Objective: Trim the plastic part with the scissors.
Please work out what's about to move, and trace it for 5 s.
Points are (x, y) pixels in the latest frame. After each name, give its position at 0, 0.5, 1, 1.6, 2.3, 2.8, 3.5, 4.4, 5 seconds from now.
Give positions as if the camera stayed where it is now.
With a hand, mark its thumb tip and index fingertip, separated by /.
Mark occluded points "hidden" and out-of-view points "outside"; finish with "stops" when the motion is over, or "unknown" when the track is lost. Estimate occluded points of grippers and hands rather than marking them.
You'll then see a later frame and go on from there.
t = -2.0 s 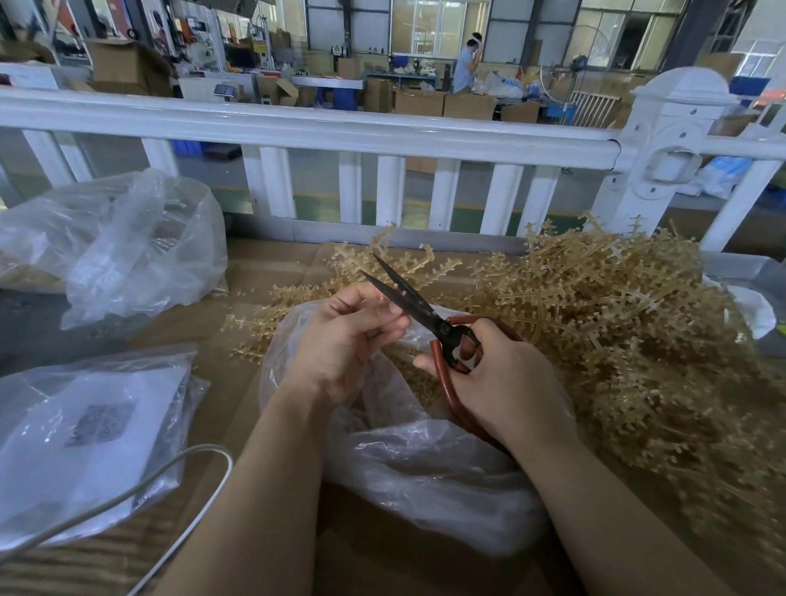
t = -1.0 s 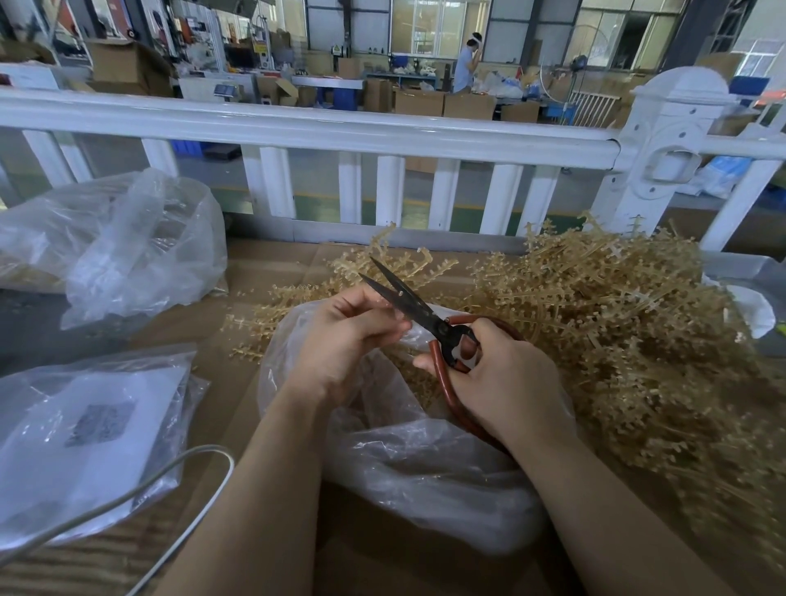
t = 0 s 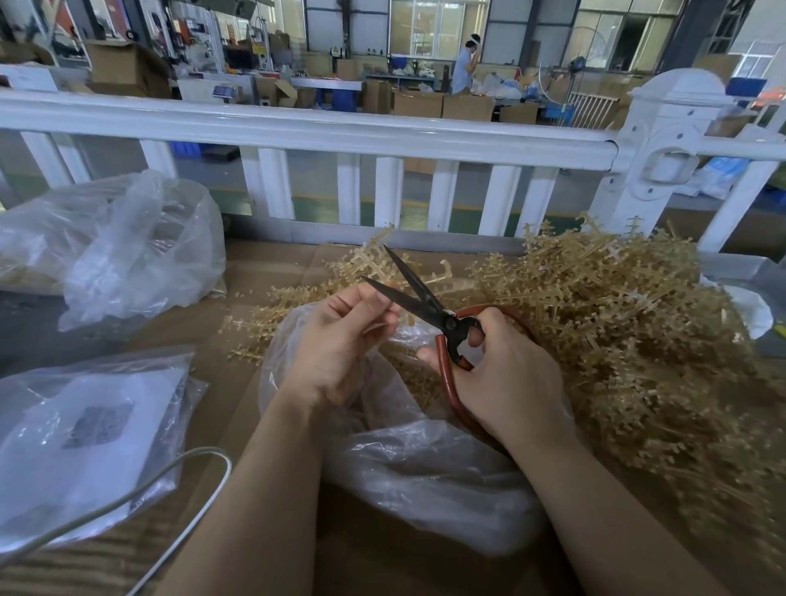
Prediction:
tan plastic sprig: (403, 288) (404, 287) (403, 287) (409, 285) (409, 287) (408, 287) (406, 288) (406, 303) (411, 311)
right hand: (424, 349)/(474, 344) (425, 348)/(477, 347) (420, 353)/(477, 356) (421, 356)/(469, 359) (425, 352)/(465, 356) (428, 354)/(463, 350) (424, 355)/(471, 362) (419, 352)/(467, 349) (421, 352)/(474, 351)

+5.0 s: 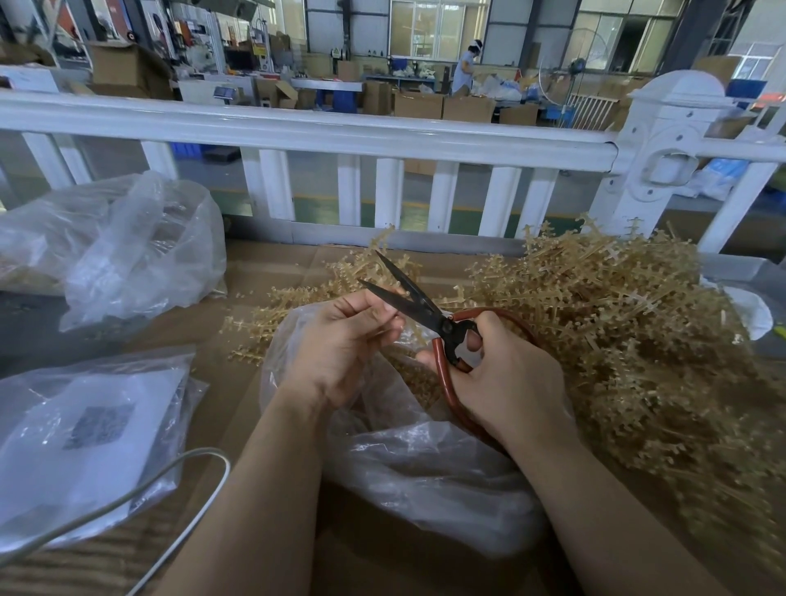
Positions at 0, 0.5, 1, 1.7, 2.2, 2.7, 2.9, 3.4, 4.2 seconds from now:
left hand: (394, 311)/(394, 317) (394, 308)/(394, 309) (403, 316)/(404, 316) (400, 317)/(400, 319) (394, 309)/(399, 307) (393, 312)/(400, 306) (392, 312)/(402, 306) (390, 310)/(392, 307) (399, 322)/(404, 303)
right hand: (420, 353)/(473, 352) (423, 356)/(472, 363) (421, 349)/(480, 360) (422, 356)/(465, 358) (423, 352)/(462, 353) (419, 353)/(467, 357) (419, 358)/(464, 356) (422, 358)/(466, 360) (435, 349)/(468, 354)

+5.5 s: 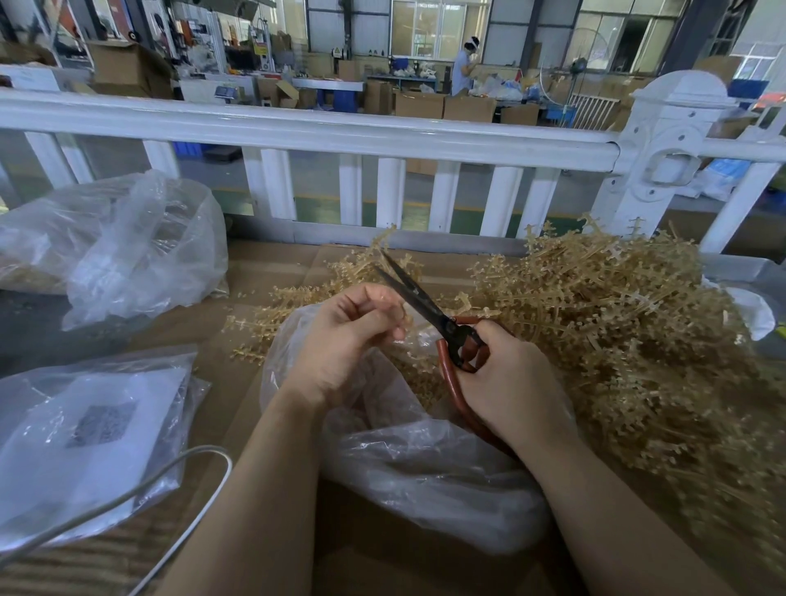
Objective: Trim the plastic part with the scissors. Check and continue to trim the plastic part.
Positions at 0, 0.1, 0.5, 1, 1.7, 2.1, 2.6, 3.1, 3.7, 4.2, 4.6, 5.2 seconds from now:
red-handled scissors: (451, 329) (463, 326) (485, 311) (470, 313) (480, 308) (464, 315) (460, 319) (453, 322) (450, 322) (453, 327) (449, 330) (446, 332)
tan plastic sprig: (414, 317) (415, 317) (424, 320) (427, 324) (387, 265) (383, 262) (380, 263) (371, 261) (396, 279) (381, 265) stops
left hand: (405, 318)/(398, 310) (398, 310)/(390, 301) (399, 323)/(389, 310) (419, 329)/(423, 325) (395, 281)/(404, 273) (391, 280)/(398, 278) (403, 300)/(404, 278) (395, 300)/(394, 277) (414, 318)/(422, 310) (402, 304)/(407, 280) (404, 306)/(409, 285) (404, 307)/(406, 297)
right hand: (440, 342)/(467, 359) (447, 334)/(459, 346) (454, 329)/(451, 342) (445, 339)/(451, 329) (446, 329)/(461, 323) (430, 340)/(463, 326) (429, 344)/(458, 329) (425, 348)/(466, 342) (422, 345)/(462, 339) (427, 351)/(464, 343) (421, 356)/(461, 345) (424, 360)/(457, 348)

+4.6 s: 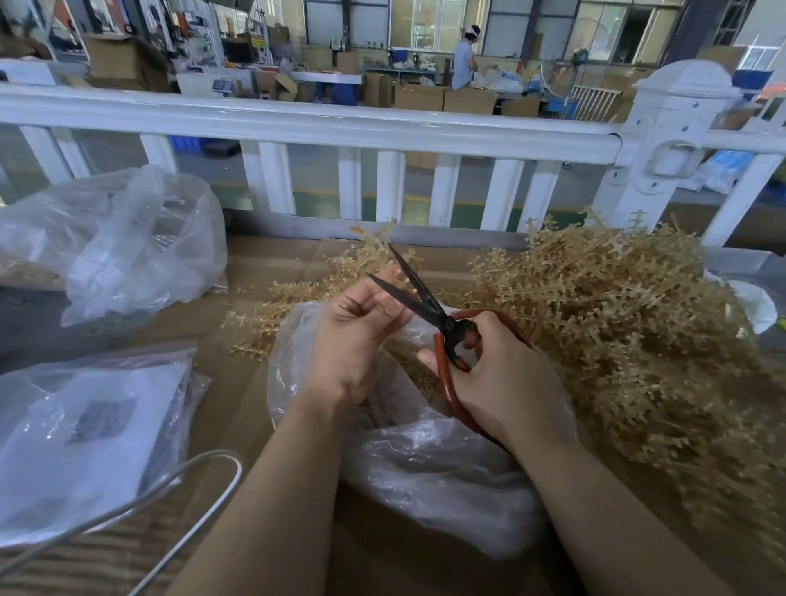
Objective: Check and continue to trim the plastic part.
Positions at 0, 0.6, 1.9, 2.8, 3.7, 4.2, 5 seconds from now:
tan plastic sprig: (377, 261) (378, 260) (382, 267) (384, 268) (369, 276) (375, 273) (376, 288)
left hand: (405, 301)/(409, 280) (404, 303)/(406, 292) (412, 310)/(411, 306) (416, 312)/(417, 294) (399, 285)/(406, 284) (403, 288)/(406, 298) (410, 282)/(422, 292)

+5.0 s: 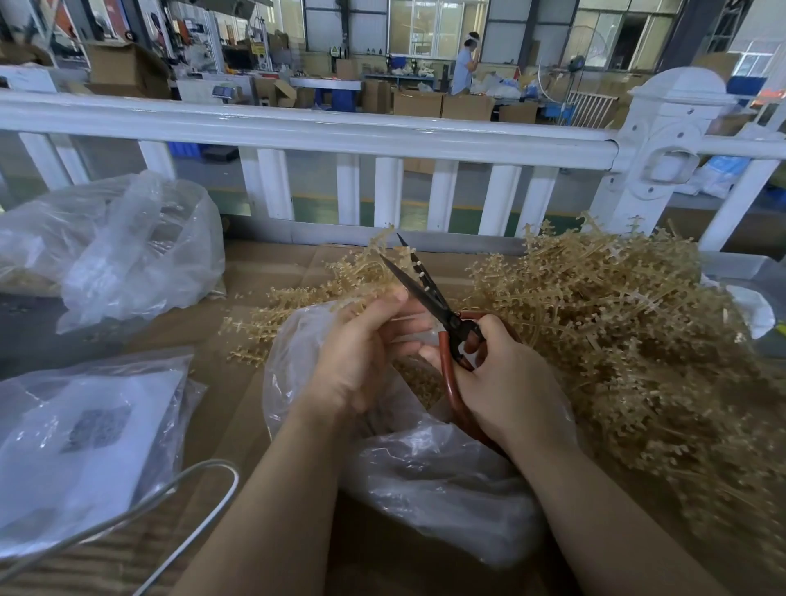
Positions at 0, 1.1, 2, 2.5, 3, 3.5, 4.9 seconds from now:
tan plastic sprig: (371, 295) (389, 296) (398, 309) (407, 312) (404, 313) (406, 315) (403, 329)
left hand: (406, 289)/(418, 298) (387, 286)/(396, 288) (395, 309)/(409, 308) (401, 304)/(414, 303) (399, 300)/(407, 300) (392, 294)/(401, 303) (400, 307)/(414, 316)

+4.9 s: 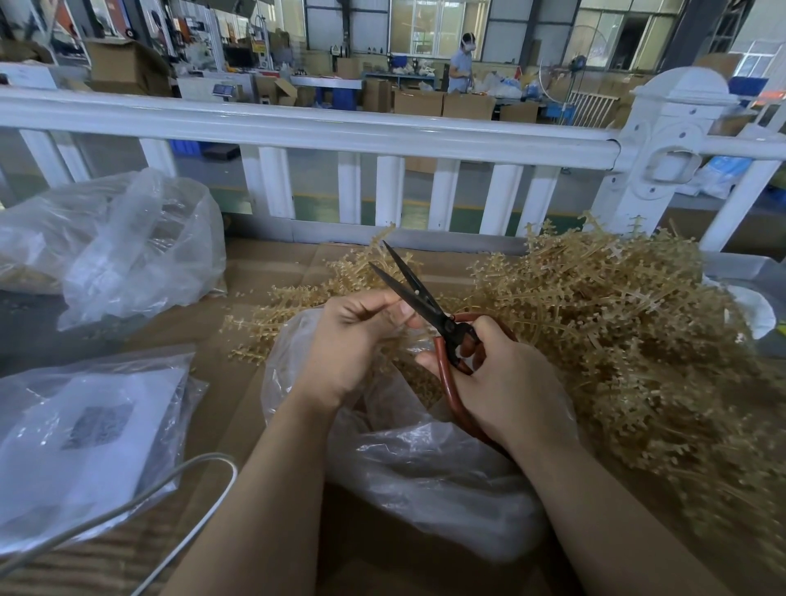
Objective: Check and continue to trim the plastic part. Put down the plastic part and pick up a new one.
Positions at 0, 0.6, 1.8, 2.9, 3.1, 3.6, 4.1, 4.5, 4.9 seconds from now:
red-handled scissors: (448, 326) (447, 326) (494, 295) (509, 292) (519, 288) (521, 287) (511, 284) (516, 283) (486, 291)
tan plastic sprig: (407, 327) (404, 327) (412, 338) (417, 317) (422, 300) (430, 306) (436, 312) (428, 311) (420, 305)
left hand: (403, 305)/(417, 314) (399, 304)/(411, 312) (384, 283)/(385, 277) (422, 333)/(416, 303) (420, 321)/(415, 297) (422, 305)/(422, 295) (416, 313)/(424, 278) (440, 296)/(439, 335) (439, 327)/(440, 332)
right hand: (425, 355)/(464, 351) (424, 353)/(467, 352) (446, 323)/(448, 323) (463, 315)/(457, 314) (474, 310)/(471, 308) (480, 304)/(478, 326) (453, 328)/(471, 318) (449, 322)/(479, 313) (440, 331)/(459, 314)

